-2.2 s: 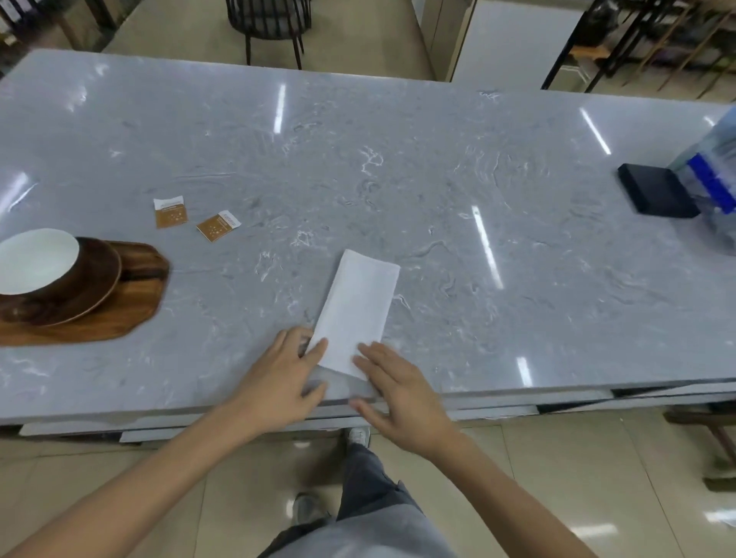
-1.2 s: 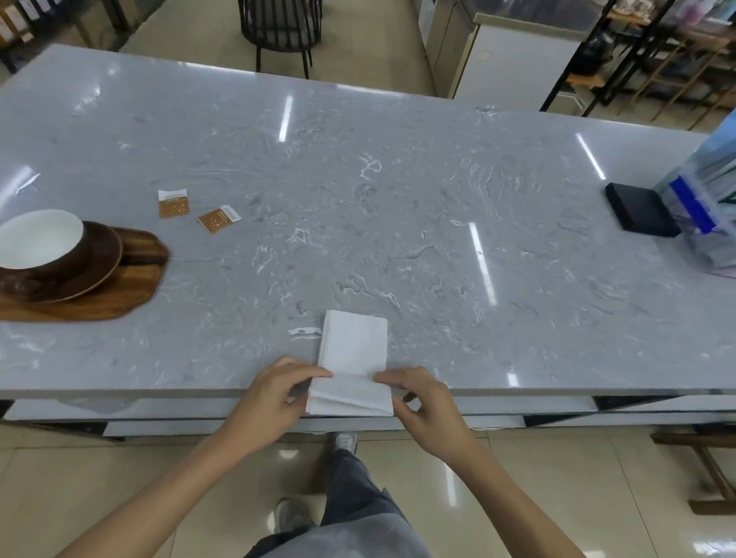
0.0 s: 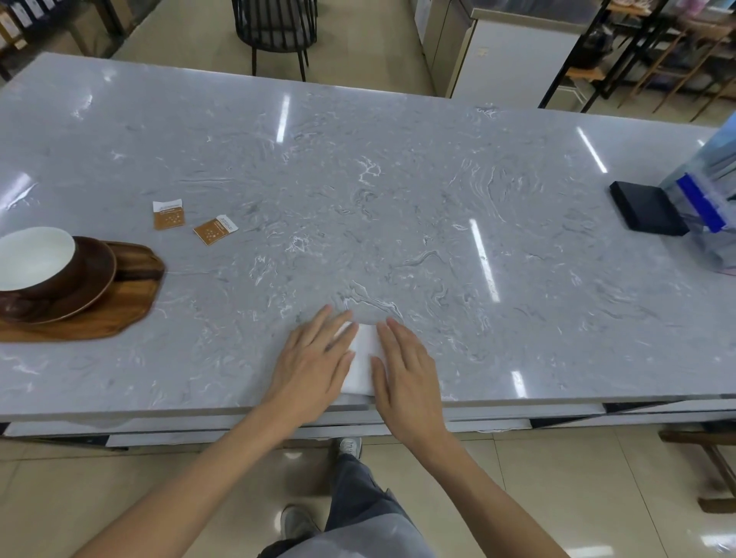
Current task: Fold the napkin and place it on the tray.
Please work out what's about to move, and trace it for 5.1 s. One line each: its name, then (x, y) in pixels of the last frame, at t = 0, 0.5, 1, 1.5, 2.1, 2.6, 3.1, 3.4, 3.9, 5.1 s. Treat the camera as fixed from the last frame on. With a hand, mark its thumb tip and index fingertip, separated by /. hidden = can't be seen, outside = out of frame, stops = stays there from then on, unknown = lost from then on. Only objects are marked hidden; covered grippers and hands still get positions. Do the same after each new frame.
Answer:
white napkin: (360, 359) (358, 359) (355, 364) (358, 367) (358, 361) (358, 362) (353, 363) (356, 362) (354, 379) (73, 401)
left hand: (346, 350)/(350, 325) (348, 353)/(347, 312) (336, 408)/(345, 358) (330, 391)/(343, 377) (339, 356)/(328, 346) (343, 355)/(349, 337) (337, 364)/(342, 338) (337, 367)/(341, 333) (333, 389)/(327, 374) (25, 389)/(12, 368)
right hand: (380, 358)/(386, 326) (372, 358)/(384, 322) (360, 405)/(366, 359) (375, 389)/(371, 369) (384, 356)/(390, 351) (382, 357)/(383, 341) (373, 372)/(369, 341) (381, 373)/(374, 343) (370, 389)/(365, 354) (114, 406)/(114, 373)

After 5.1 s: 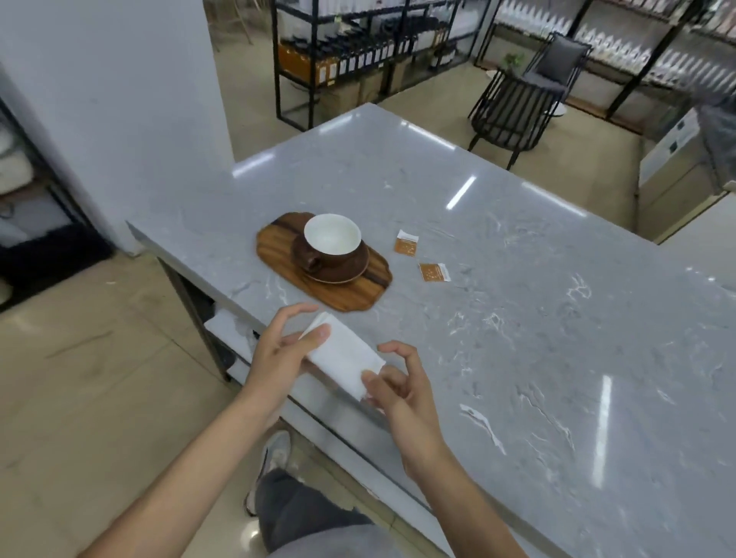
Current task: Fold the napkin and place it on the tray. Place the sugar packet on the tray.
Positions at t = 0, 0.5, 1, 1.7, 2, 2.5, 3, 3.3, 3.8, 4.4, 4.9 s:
white napkin: (343, 356) (281, 259) (273, 237) (279, 224) (284, 224) (287, 228) stops
brown and white sugar packet: (406, 243) (406, 243) (406, 243) (406, 243) (406, 243) (406, 243) (406, 243) (406, 243) (406, 243) (409, 244) (406, 224)
left hand: (326, 329)/(317, 308) (270, 239)/(264, 237) (273, 220)/(276, 221) (291, 219)/(296, 215) (298, 220)/(312, 213) (304, 223)/(317, 219) (303, 214)/(317, 217) (326, 201)/(341, 200) (407, 225)/(417, 217) (398, 228)/(407, 222) (407, 220)/(412, 225)
right hand: (363, 377)/(376, 353) (294, 279)/(297, 269) (270, 258)/(281, 246) (267, 244)/(278, 232) (260, 237)/(280, 234) (263, 238)/(286, 241) (271, 245)/(293, 246) (299, 256)/(298, 259) (438, 267)/(448, 268) (407, 246)/(421, 251) (413, 227)/(413, 229)

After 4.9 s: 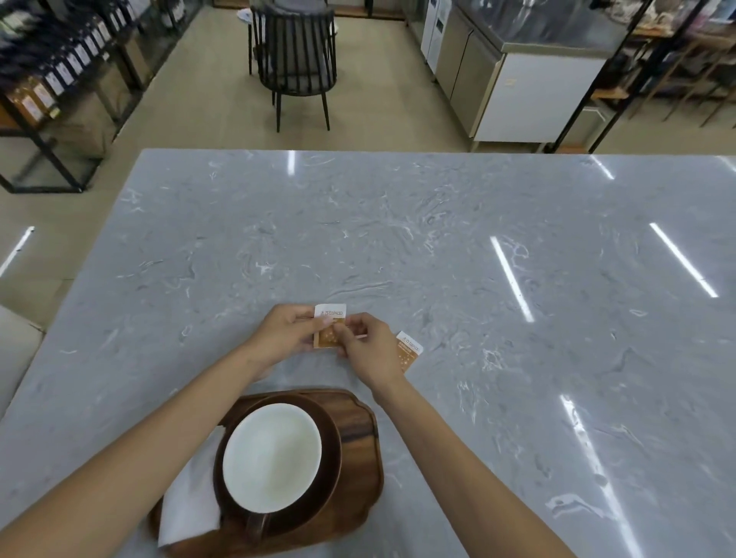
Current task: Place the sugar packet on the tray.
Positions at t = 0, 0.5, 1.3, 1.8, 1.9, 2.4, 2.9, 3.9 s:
brown and white sugar packet: (329, 326) (320, 321) (327, 326) (316, 407) (321, 431) (362, 477) (354, 462) (354, 497)
brown and white sugar packet: (406, 350) (400, 350) (377, 334) (346, 393) (346, 422) (379, 466) (371, 453) (363, 480)
left hand: (327, 322)/(333, 317) (316, 319)/(320, 313) (324, 320)/(332, 313) (334, 428)/(346, 399) (335, 451)/(348, 423) (367, 505)/(358, 474) (371, 532)/(360, 482) outside/(244, 533)
right hand: (341, 325)/(340, 324) (398, 356)/(422, 342) (379, 343)/(376, 317) (349, 410)/(347, 376) (349, 419)/(351, 396) (382, 454)/(384, 436) (371, 439)/(372, 428) (323, 452)/(308, 425)

